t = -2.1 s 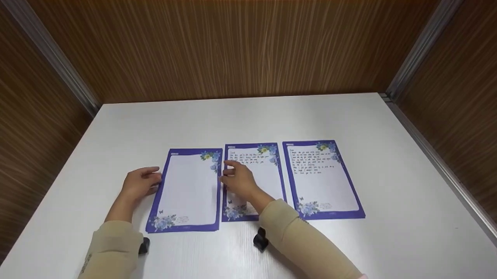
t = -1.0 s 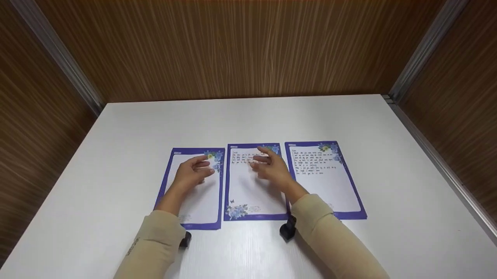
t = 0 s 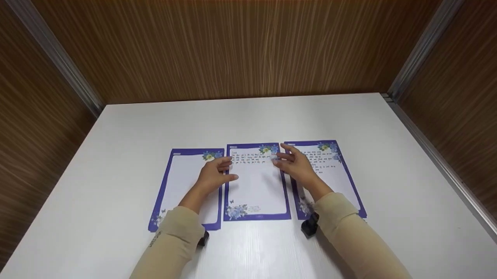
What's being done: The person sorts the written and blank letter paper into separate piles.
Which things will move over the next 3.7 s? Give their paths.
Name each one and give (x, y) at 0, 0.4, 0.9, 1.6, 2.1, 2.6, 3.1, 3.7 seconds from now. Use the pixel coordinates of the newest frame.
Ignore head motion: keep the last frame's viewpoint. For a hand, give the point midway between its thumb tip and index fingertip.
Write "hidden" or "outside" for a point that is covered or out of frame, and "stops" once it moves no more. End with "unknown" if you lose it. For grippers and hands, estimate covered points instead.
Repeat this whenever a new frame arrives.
left hand: (239, 165) (238, 169) (239, 174) (240, 176) (240, 176) (241, 176) (239, 175) (235, 168)
right hand: (281, 151) (282, 161) (279, 168) (279, 171) (279, 171) (279, 171) (279, 171) (282, 168)

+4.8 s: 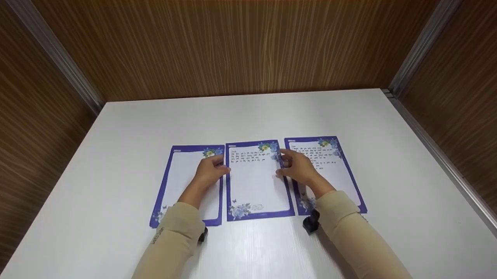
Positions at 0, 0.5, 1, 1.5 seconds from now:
written purple-bordered letter sheet: (257, 178) (257, 179) (259, 177) (268, 172)
left hand: (232, 161) (230, 158) (233, 155) (242, 150)
right hand: (283, 159) (284, 155) (287, 152) (296, 151)

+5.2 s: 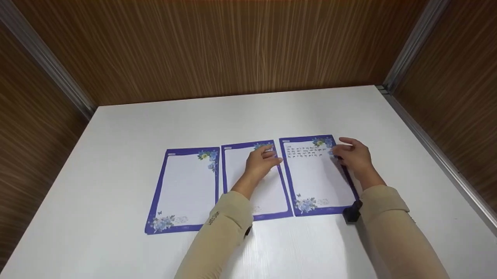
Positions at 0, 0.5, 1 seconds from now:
left hand: (281, 151) (265, 149) (245, 149)
right hand: (341, 142) (322, 141) (303, 142)

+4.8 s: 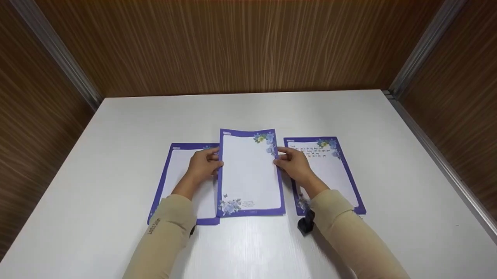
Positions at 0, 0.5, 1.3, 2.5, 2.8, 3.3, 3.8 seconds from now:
blank purple-bordered letter sheet: (249, 172) (233, 174) (211, 176) (192, 181) stops
left hand: (225, 154) (210, 156) (188, 157) (170, 161) (167, 163) (164, 163) (175, 160)
right hand: (280, 153) (265, 156) (245, 158) (227, 163) (227, 163) (228, 164) (233, 162)

